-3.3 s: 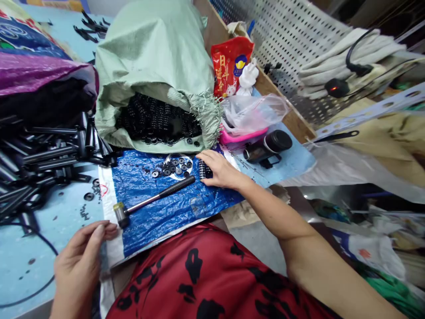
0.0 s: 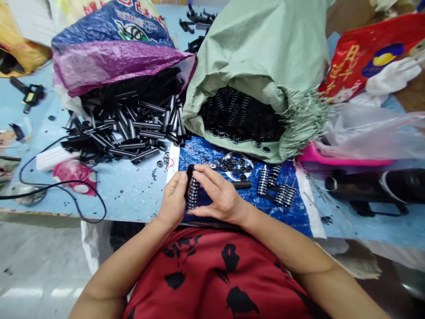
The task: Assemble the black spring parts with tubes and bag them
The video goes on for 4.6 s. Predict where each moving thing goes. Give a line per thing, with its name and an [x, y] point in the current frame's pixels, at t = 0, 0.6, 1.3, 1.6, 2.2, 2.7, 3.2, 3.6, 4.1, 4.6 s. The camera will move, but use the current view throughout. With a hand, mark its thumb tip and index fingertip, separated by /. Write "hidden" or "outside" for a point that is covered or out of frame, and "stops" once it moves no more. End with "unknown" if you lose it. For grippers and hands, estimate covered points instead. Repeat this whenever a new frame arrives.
small mallet with black grip: [219, 185] [219, 185] [216, 175] [210, 183] [219, 188] [210, 185] stops
black and white ribbed roller: [193, 192] [192, 199] [180, 178] hidden hidden hidden hidden hidden hidden hidden
black plastic tube housing: [189, 179] [188, 196] [182, 176] [179, 175] hidden hidden hidden hidden hidden hidden
black and white ribbed roller: hidden hidden hidden hidden hidden hidden [231, 149] [219, 179] [205, 187] [199, 195]
black plastic tube housing: hidden hidden hidden hidden hidden hidden [160, 162] [190, 178] [191, 183] [196, 190]
left hand: [189, 173]/[194, 179] [186, 190]/[193, 188] [188, 182]/[182, 180] [189, 183]/[179, 179] [152, 202]/[150, 192] [158, 155]/[156, 149] [166, 162]/[162, 159] [206, 179]/[199, 175] [197, 180]/[200, 183] [200, 189]/[199, 183]
right hand: [195, 214]/[196, 174] [192, 212]/[194, 178] [222, 182]/[218, 178] [212, 190]/[209, 186] [209, 188]/[210, 185] [240, 124]/[232, 120] [229, 134]/[220, 134] [224, 156]/[206, 163] [200, 208]/[207, 170] [196, 217]/[204, 176]

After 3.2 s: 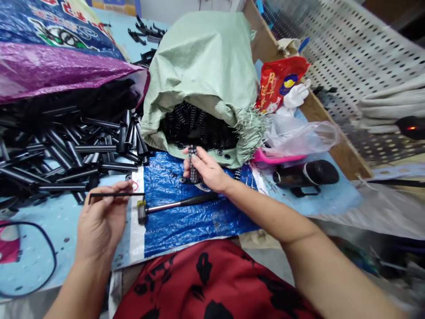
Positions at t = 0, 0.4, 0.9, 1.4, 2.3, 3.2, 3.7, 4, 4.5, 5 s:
small mallet with black grip: [177, 205] [177, 205] [177, 205] [177, 205] [181, 202] [204, 200] stops
black and white ribbed roller: [193, 165] [186, 200] [172, 215] [167, 224] hidden hidden hidden hidden hidden hidden
black plastic tube housing: [114, 195] [155, 206] [157, 211] [163, 219] [145, 203] hidden hidden hidden hidden hidden
black and white ribbed roller: hidden hidden hidden hidden hidden hidden [184, 116] [192, 156] [189, 196] [175, 213]
black plastic tube housing: hidden hidden hidden hidden hidden hidden [105, 207] [126, 204] [169, 204] [161, 211]
left hand: [122, 194]/[116, 191] [173, 204]/[165, 199] [163, 208]/[167, 208] [167, 219]/[167, 208] [156, 209]/[145, 207] [71, 187]/[60, 199] [111, 197]/[103, 196] [131, 191]/[136, 190] [185, 206]/[177, 203] [164, 203]/[169, 215]
right hand: [188, 152]/[181, 151] [187, 176]/[171, 183] [172, 238]/[171, 195] [168, 251]/[168, 205] [182, 211]/[180, 206] [192, 186]/[193, 183] [180, 118]/[183, 111] [200, 138]/[198, 143] [192, 180]/[175, 184] [174, 240]/[175, 193]

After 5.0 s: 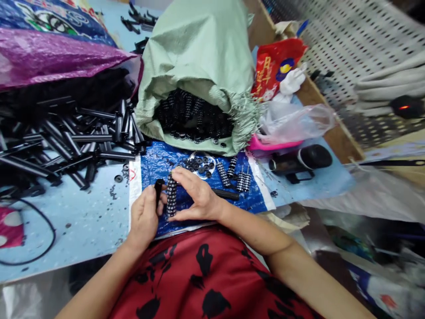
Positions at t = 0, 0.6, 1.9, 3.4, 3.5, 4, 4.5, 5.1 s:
black plastic tube housing: [158, 194] [167, 194] hidden hidden hidden hidden hidden hidden
black and white ribbed roller: hidden hidden hidden [186, 178] [179, 178] [172, 199] stops
black plastic tube housing: hidden hidden hidden [158, 181] [169, 182] [162, 187] [166, 195] [167, 197]
left hand: [161, 186]/[166, 199] [171, 190]/[168, 186] [117, 223]/[114, 208] [175, 181]/[167, 181] [183, 184]/[174, 181] [162, 181]/[168, 192] [169, 187]/[170, 185] [171, 188]/[171, 184]
right hand: [172, 221]/[171, 177] [168, 223]/[171, 179] [192, 192]/[193, 187] [189, 158]/[174, 166] [184, 162]/[170, 165] [170, 222]/[171, 176] [169, 222]/[170, 180] [171, 221]/[172, 184]

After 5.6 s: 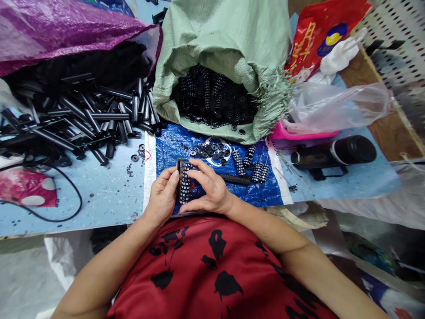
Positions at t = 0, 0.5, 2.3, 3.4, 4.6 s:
black and white ribbed roller: hidden hidden hidden [193, 168] [170, 181]
black plastic tube housing: hidden hidden [92, 144] [163, 170] [171, 171]
left hand: [180, 172]/[181, 170] [184, 175]/[182, 174] [104, 148]/[95, 146] [179, 166]/[175, 168] [173, 168]/[169, 166]
right hand: [181, 213]/[187, 172] [183, 213]/[189, 167] [192, 94]/[208, 82] [196, 142]/[179, 153] [181, 199]/[184, 161]

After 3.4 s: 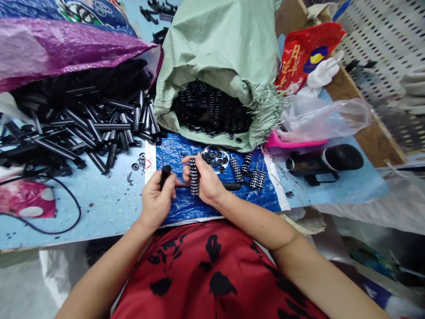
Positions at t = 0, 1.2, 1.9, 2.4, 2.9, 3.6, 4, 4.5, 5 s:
small mallet with black grip: [201, 185] [201, 185] [181, 203] [191, 188] [200, 183] stops
black and white ribbed roller: [194, 176] [171, 190] [160, 180] hidden hidden hidden hidden hidden hidden
black and white ribbed roller: hidden hidden hidden hidden hidden [210, 155] [197, 173] [185, 186] [182, 191]
black plastic tube housing: hidden hidden hidden hidden [107, 155] [145, 173] [173, 174] [171, 180] [177, 186]
left hand: [180, 175]/[176, 177] [174, 177]/[170, 175] [170, 183]/[159, 180] [117, 180]/[111, 173] [115, 163]/[105, 163] [154, 164]/[151, 158] [190, 175]/[182, 172] [172, 171]/[179, 182] [185, 182]/[182, 179]
right hand: [196, 152]/[179, 162] [182, 207]/[185, 170] [187, 203]/[183, 196] [186, 192]/[189, 184] [212, 106]/[216, 105] [219, 133]/[206, 145] [202, 152]/[184, 160] [182, 209]/[186, 167] [176, 214]/[184, 171]

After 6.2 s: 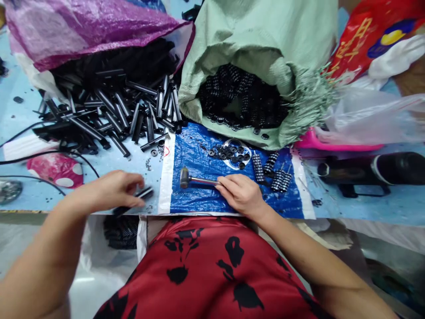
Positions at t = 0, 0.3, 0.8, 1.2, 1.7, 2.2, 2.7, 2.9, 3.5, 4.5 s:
black and white ribbed roller: hidden hidden hidden [222, 102] [208, 152] [226, 157] [243, 162] [248, 163] stops
black plastic tube housing: [154, 142] [157, 135] [151, 142] [157, 152] [181, 137] [174, 154] [167, 163] [182, 163] [191, 170] [174, 167]
black and white ribbed roller: hidden hidden hidden hidden hidden hidden [227, 129] [223, 165] [200, 172] [174, 169]
left hand: [149, 199]/[143, 191] [154, 140]/[151, 142] [154, 146]/[153, 146] [160, 151]/[158, 150] [186, 140]/[184, 144] [179, 153]/[176, 157] [174, 161]/[171, 161] [187, 161]/[184, 161] [209, 175]/[199, 173] [183, 170]/[176, 165]
right hand: [217, 187]/[216, 180] [204, 144]/[203, 140] [201, 92]/[197, 93] [221, 101]/[218, 91] [218, 155]/[208, 147] [241, 136]/[239, 128] [225, 121]/[218, 120] [224, 140]/[207, 153] [202, 203]/[210, 141] [215, 185]/[215, 179]

